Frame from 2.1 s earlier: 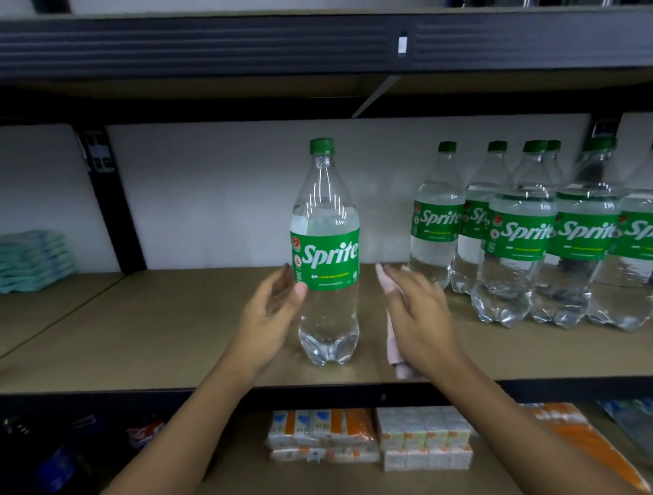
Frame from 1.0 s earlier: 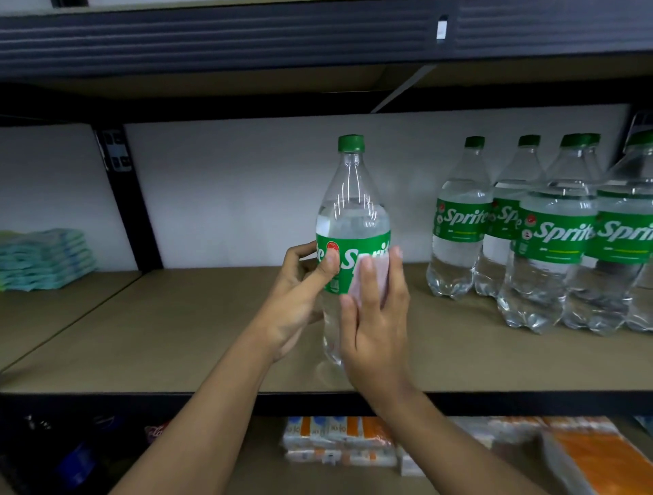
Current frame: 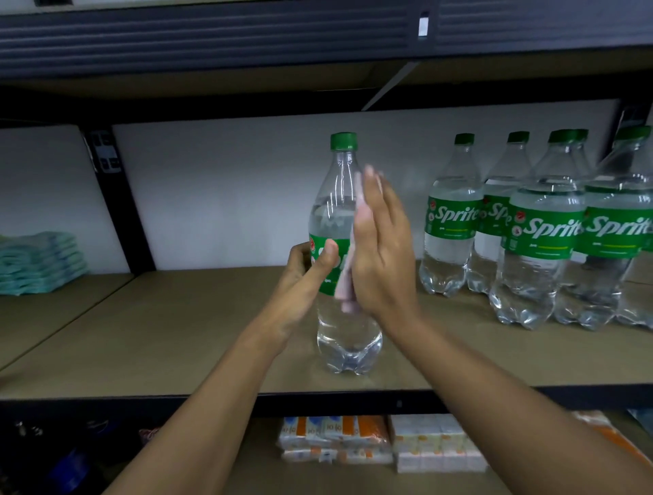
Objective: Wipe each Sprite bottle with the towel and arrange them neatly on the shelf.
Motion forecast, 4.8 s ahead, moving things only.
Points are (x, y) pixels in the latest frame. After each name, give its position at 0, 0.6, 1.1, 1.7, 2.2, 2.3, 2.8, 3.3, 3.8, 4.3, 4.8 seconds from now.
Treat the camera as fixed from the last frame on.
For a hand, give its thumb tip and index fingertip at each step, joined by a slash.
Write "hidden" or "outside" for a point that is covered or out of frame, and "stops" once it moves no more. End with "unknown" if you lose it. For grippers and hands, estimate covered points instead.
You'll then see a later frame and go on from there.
pink towel: (352, 250) (357, 301) (352, 311) (353, 255) (352, 234) (351, 242) (352, 259) (357, 324) (359, 273) (353, 241) (361, 317)
left hand: (339, 239)/(332, 244) (332, 236)/(332, 245) (341, 234)/(325, 242) (334, 233)/(321, 239) (333, 248)/(324, 242) (333, 246)/(327, 241) (341, 239)/(324, 242) (351, 257)/(324, 244) (343, 251)/(326, 250) (339, 239)/(336, 236) (338, 242)/(335, 239)
right hand: (366, 207)/(372, 164) (368, 272)/(390, 230) (366, 289)/(392, 246) (360, 248)/(379, 205) (367, 188)/(366, 154) (368, 202)/(371, 165) (366, 218)/(375, 176) (369, 301)/(388, 262) (373, 247)/(387, 205) (368, 195)/(367, 158) (376, 283)/(390, 243)

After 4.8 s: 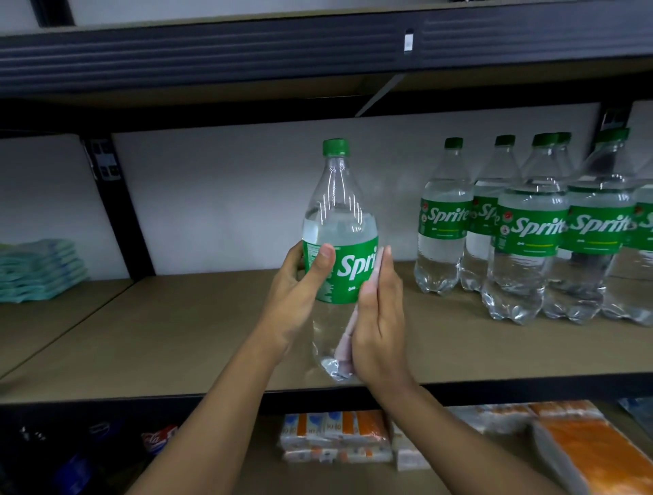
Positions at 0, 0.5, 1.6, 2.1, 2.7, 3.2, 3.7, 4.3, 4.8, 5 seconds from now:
pink towel: (357, 314) (347, 307) (349, 254) (351, 313) (352, 322) (353, 263) (346, 256) (352, 289) (352, 323) (353, 290)
left hand: (334, 243)/(331, 241) (315, 245)/(312, 244) (327, 244)/(317, 242) (349, 248)/(327, 241) (338, 242)/(317, 237) (344, 254)/(320, 239) (338, 244)/(316, 241) (326, 236)/(322, 247) (322, 228)/(313, 211) (324, 232)/(313, 210)
right hand: (371, 282)/(383, 243) (355, 287)/(382, 244) (368, 207)/(367, 177) (366, 276)/(380, 241) (365, 293)/(381, 256) (366, 223)/(370, 188) (360, 213)/(365, 178) (369, 251)/(381, 217) (374, 289)/(384, 256) (374, 248)/(384, 215)

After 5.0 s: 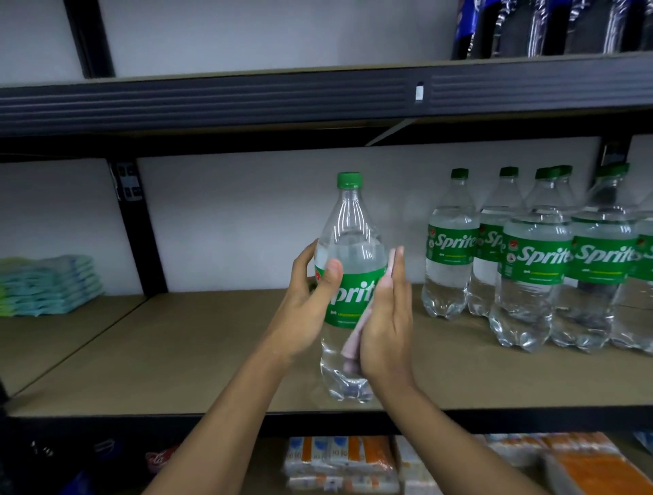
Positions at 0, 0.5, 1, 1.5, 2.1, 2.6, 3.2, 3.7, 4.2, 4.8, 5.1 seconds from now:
clear Sprite bottle with green label: (350, 293) (350, 293) (348, 295) (350, 292) (351, 290) (350, 289) (358, 277) (418, 260) (476, 262) stops
pink towel: (366, 314) (346, 223) (352, 234) (367, 353) (470, 396) (482, 393) stops
left hand: (340, 259)/(328, 236) (336, 261)/(326, 238) (334, 264)/(322, 239) (336, 266)/(327, 242) (331, 269)/(326, 245) (348, 358)/(308, 302) (360, 338)/(329, 293) (417, 310)/(389, 272) (470, 315)/(453, 278) (476, 311)/(446, 274) (469, 313)/(448, 285)
right hand: (386, 275)/(395, 244) (346, 170)/(335, 165) (358, 193)/(353, 170) (384, 317)/(389, 289) (421, 364)/(418, 355) (365, 347)/(387, 294) (365, 335)/(389, 289) (418, 306)/(436, 273) (481, 314)/(502, 288) (485, 309)/(504, 290) (483, 317)/(500, 295)

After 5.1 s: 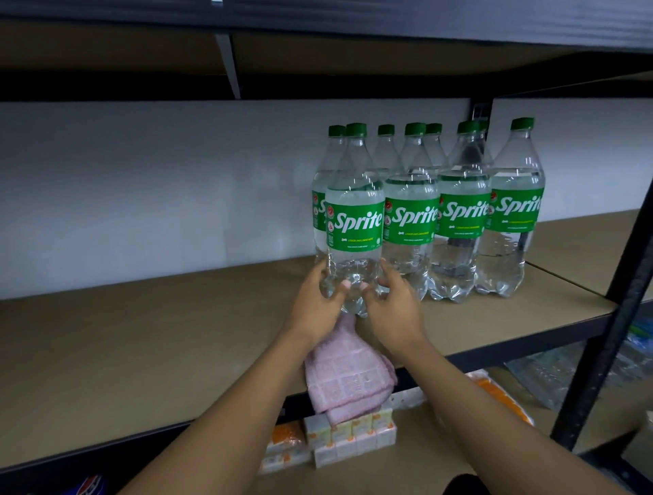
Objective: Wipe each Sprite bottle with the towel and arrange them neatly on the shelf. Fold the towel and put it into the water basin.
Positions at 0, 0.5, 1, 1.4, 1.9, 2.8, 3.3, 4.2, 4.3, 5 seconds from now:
pink towel: (348, 374) (339, 375) (282, 380) (193, 441) (252, 386) (172, 377) (182, 338) (145, 376) (149, 388) (120, 409)
left hand: (350, 282)/(331, 254) (239, 367)/(227, 345) (234, 367)/(237, 361) (222, 333)/(233, 328) (249, 306)/(247, 306) (133, 303)/(155, 263) (135, 269)/(150, 268) (73, 298)/(87, 265) (33, 300)/(57, 273) (37, 301)/(20, 288)
right hand: (364, 283)/(381, 259) (289, 354)/(305, 331) (299, 349)/(291, 327) (247, 377)/(260, 320) (287, 309)/(288, 306) (263, 272)/(247, 253) (237, 227)/(225, 206) (273, 242)/(256, 225) (296, 232)/(283, 222) (302, 255)/(292, 240)

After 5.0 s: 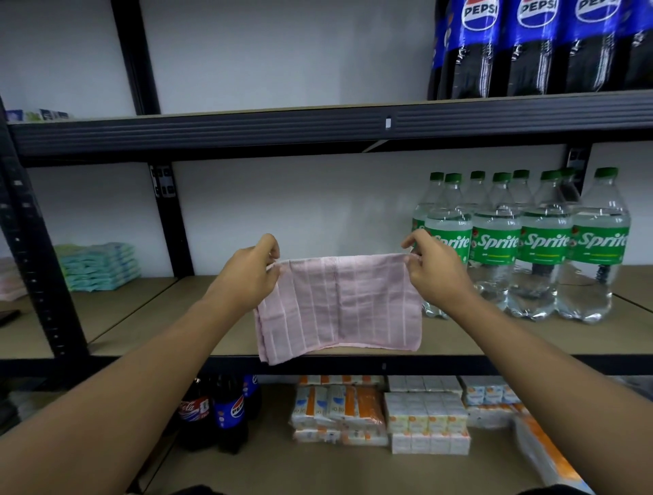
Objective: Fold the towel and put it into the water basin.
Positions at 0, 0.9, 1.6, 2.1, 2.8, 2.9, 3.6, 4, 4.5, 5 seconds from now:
pink towel: (340, 305) (339, 299) (341, 303) (347, 320) (346, 319) (345, 318) (357, 318) (359, 312) (372, 306) (348, 291)
left hand: (278, 265)/(274, 257) (265, 260)/(258, 260) (271, 258)/(279, 260) (282, 268)/(303, 278) (278, 277)/(297, 280) (286, 274)/(304, 279) (352, 263)/(351, 264) (353, 251)/(340, 253) (327, 276)/(313, 270) (310, 241)/(312, 237)
right hand: (411, 258)/(405, 248) (411, 246)/(404, 244) (399, 249)/(403, 241) (411, 267)/(404, 260) (402, 277)/(375, 271) (399, 276)/(374, 268) (355, 260)/(352, 250) (352, 252)/(349, 241) (367, 236)/(364, 227) (388, 238)/(381, 232)

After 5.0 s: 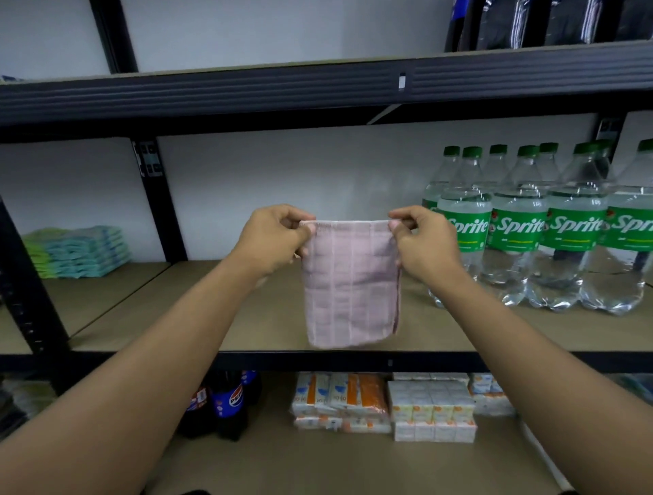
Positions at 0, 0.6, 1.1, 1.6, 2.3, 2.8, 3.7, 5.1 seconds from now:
pink towel: (351, 283) (349, 313) (346, 312) (347, 320) (339, 323) (364, 313) outside outside
left hand: (307, 227)/(310, 222) (316, 280)/(322, 281) (308, 288)/(310, 288) (309, 327)/(315, 318) (320, 318)/(324, 308) (335, 308)/(333, 276) (596, 418)/(622, 407) outside
right hand: (397, 222)/(389, 215) (375, 281)/(375, 268) (382, 286)/(368, 278) (389, 322)/(379, 319) (350, 318)/(349, 304) (391, 317)/(389, 302) outside outside

